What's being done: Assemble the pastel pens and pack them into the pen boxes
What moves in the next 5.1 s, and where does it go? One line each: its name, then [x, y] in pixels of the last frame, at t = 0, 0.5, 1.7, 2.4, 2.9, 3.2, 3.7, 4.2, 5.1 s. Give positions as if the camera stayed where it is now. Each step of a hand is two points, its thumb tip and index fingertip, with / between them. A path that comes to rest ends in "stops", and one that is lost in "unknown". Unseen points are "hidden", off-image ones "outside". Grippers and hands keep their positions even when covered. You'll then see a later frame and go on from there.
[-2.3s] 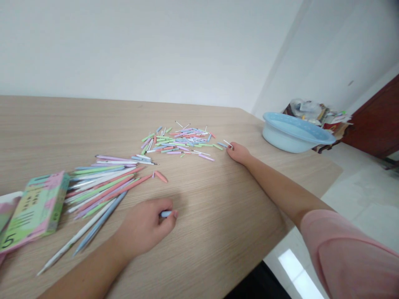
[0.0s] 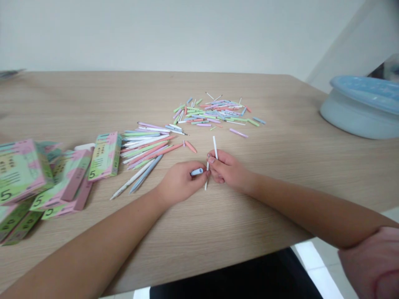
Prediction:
white pen refill: [206, 176] [205, 175] [217, 163] [209, 166] [208, 166] [207, 163] stops
thin white pen tube: [216, 148] [217, 150] [257, 150] [237, 163] [231, 162] [225, 159] [213, 141] hidden hidden
left hand: [207, 174]/[205, 180] [205, 174]/[204, 179] [207, 175]/[205, 178] [208, 175]/[207, 176] [205, 169]/[199, 182] [205, 169]/[201, 178] [201, 164]/[197, 175] [200, 165]/[197, 175] [200, 167]/[201, 175]
right hand: [206, 159]/[209, 163] [206, 162]/[209, 163] [230, 155]/[224, 154] [213, 166]/[207, 165] [211, 168]/[204, 171] [210, 163]/[202, 166] [221, 142]/[218, 143] [207, 115]/[203, 112] [199, 118]/[200, 118]

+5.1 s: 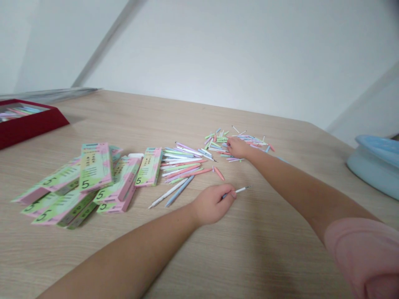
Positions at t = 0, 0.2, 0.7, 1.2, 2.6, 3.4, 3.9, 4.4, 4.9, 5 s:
white pen refill: [241, 190] [240, 190] [240, 188] [240, 190] [242, 199] [243, 199] [243, 200] [243, 199] [238, 200] [238, 200]
blue pen top half: hidden [232, 139] [261, 182] [265, 186] [259, 196] [259, 198] [260, 199] [261, 198] [252, 200] [251, 200]
left hand: [235, 194]/[234, 203] [235, 194]/[234, 203] [236, 194]/[231, 201] [235, 195]/[231, 203] [237, 203]/[233, 208] [238, 203]/[233, 209] [237, 204]/[232, 210] [237, 203]/[232, 209] [239, 204]/[236, 198] [239, 204]/[237, 186]
right hand: [227, 147]/[228, 147] [228, 140]/[227, 138] [262, 185]/[262, 183] [268, 188]/[267, 184] [259, 199]/[255, 197] [258, 202]/[256, 201] [259, 203]/[258, 202] [259, 202]/[257, 200] [251, 204]/[249, 203] [250, 204]/[248, 203]

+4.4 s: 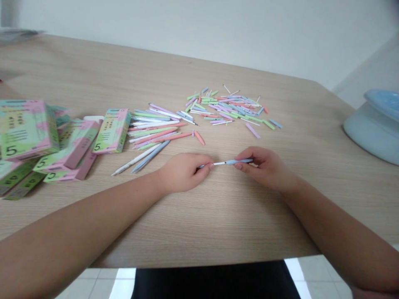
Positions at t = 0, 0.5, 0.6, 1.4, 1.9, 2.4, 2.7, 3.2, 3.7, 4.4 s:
blue pen barrel: [202, 166] [207, 166] [207, 166] [209, 167] [212, 168] hidden hidden hidden hidden hidden
blue pen top half: [238, 162] [228, 165] [228, 164] [225, 166] [225, 168] [219, 172] [218, 170] [224, 173] [217, 173] [218, 174]
left hand: [211, 168]/[207, 174] [213, 169]/[212, 163] [213, 169]/[215, 151] [214, 172]/[213, 163] [215, 172]/[209, 171] [214, 176]/[213, 171] [214, 174]/[213, 169] [215, 178]/[212, 175] [215, 179]/[215, 175] [216, 179]/[222, 158]
right hand: [235, 166]/[235, 164] [227, 169]/[226, 167] [226, 168]/[224, 167] [221, 171]/[219, 170] [221, 174]/[216, 170] [223, 169]/[225, 183] [226, 176]/[223, 177] [221, 176]/[221, 176] [222, 174]/[225, 182] [224, 171]/[225, 183]

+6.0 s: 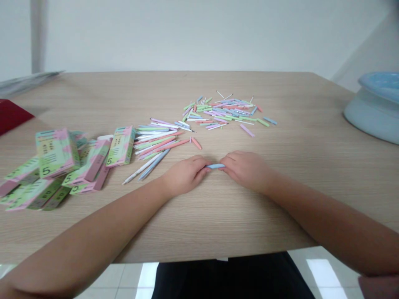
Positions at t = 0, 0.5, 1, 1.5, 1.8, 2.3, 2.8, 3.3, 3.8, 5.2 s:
blue pen barrel: [210, 167] hidden hidden hidden hidden hidden [220, 170] [230, 168] [226, 171] hidden
blue pen top half: [219, 166] [218, 170] [221, 167] [220, 169] [224, 167] [230, 170] [237, 158] [239, 153] [233, 153] hidden
left hand: [209, 171]/[209, 170] [214, 176]/[212, 173] [217, 167]/[214, 170] [218, 173]/[213, 171] [217, 170]/[212, 170] [219, 175]/[214, 174] [219, 177]/[219, 172] [219, 181]/[221, 173] [221, 183]/[233, 177] [193, 148]/[194, 141]
right hand: [221, 169]/[224, 169] [217, 171]/[228, 182] [223, 172]/[225, 167] [220, 170]/[229, 179] [223, 171]/[227, 170] [225, 176]/[232, 184] [232, 162]/[225, 161] [231, 159]/[231, 161] [231, 143]/[232, 152] [217, 165]/[214, 160]

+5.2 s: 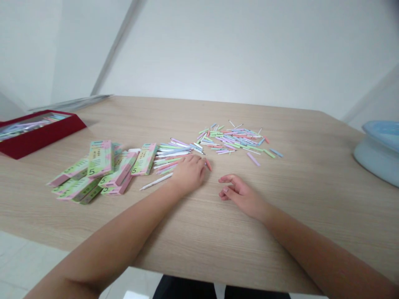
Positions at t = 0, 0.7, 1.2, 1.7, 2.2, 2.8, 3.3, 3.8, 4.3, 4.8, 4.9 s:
white pen: [156, 182] [156, 182] [156, 182] [156, 182] [156, 182] [156, 182] [166, 177] [189, 182] [205, 179] stops
blue pen: hidden hidden hidden hidden hidden hidden [173, 179] [190, 186] [206, 183] stops
coral pink pen: [188, 167] [188, 167] [188, 167] [188, 167] [188, 167] [188, 167] [188, 167] [188, 167] [195, 166] [203, 177] [202, 178]
short coral pen piece: [208, 165] [208, 165] [208, 165] [222, 166] [240, 172] hidden hidden hidden hidden hidden hidden
left hand: [204, 168]/[205, 162] [208, 164]/[207, 164] [211, 169]/[211, 167] [209, 170]/[209, 170] [211, 169]/[208, 169] [212, 169]/[215, 160] [159, 183]/[158, 178] [178, 190]/[182, 184] [192, 169]/[196, 165] [207, 189]/[213, 178] [206, 190]/[212, 177]
right hand: [223, 187]/[221, 182] [221, 191]/[219, 185] [197, 148]/[197, 144] [216, 154]/[210, 152] [239, 164]/[236, 156] [229, 166]/[231, 152] [229, 161]/[235, 145] [219, 178]/[214, 165] [215, 182]/[211, 180] [212, 183]/[207, 176] [212, 183]/[208, 177]

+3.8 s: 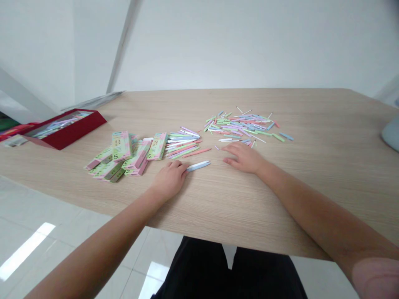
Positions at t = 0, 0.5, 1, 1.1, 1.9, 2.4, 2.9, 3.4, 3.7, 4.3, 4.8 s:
white pen: [197, 164] [212, 162] [212, 162] [213, 162] [210, 164] [212, 163] [215, 162] [221, 162] [219, 164] [216, 159] [215, 156]
blue pen: [198, 168] [213, 165] [213, 165] [214, 165] [210, 167] [213, 166] [215, 165] [221, 165] [220, 166] [215, 163] [219, 158]
coral pink pen: [198, 153] [202, 150] [210, 160] [209, 160] [207, 161] [211, 160] hidden hidden hidden hidden hidden
green pen: [185, 153] [185, 153] [185, 153] [185, 153] [194, 149] [203, 153] [212, 157] hidden hidden hidden [222, 163]
left hand: [187, 171]/[191, 166] [199, 153]/[203, 150] [213, 170]/[219, 160] [212, 171]/[218, 160] [192, 153]/[194, 149] [199, 157]/[201, 152] [206, 160]/[207, 158] [214, 169]/[214, 161] [214, 169]/[211, 166] [214, 168]/[209, 164] [224, 175]/[228, 170]
right hand: [225, 160]/[220, 149] [221, 165]/[218, 163] [219, 166]/[214, 160] [219, 165]/[215, 160] [218, 167]/[213, 162] [219, 166]/[212, 155] [219, 166]/[213, 147] [216, 168]/[216, 165] [218, 169]/[219, 168] [216, 164]/[222, 164] [207, 162]/[201, 156]

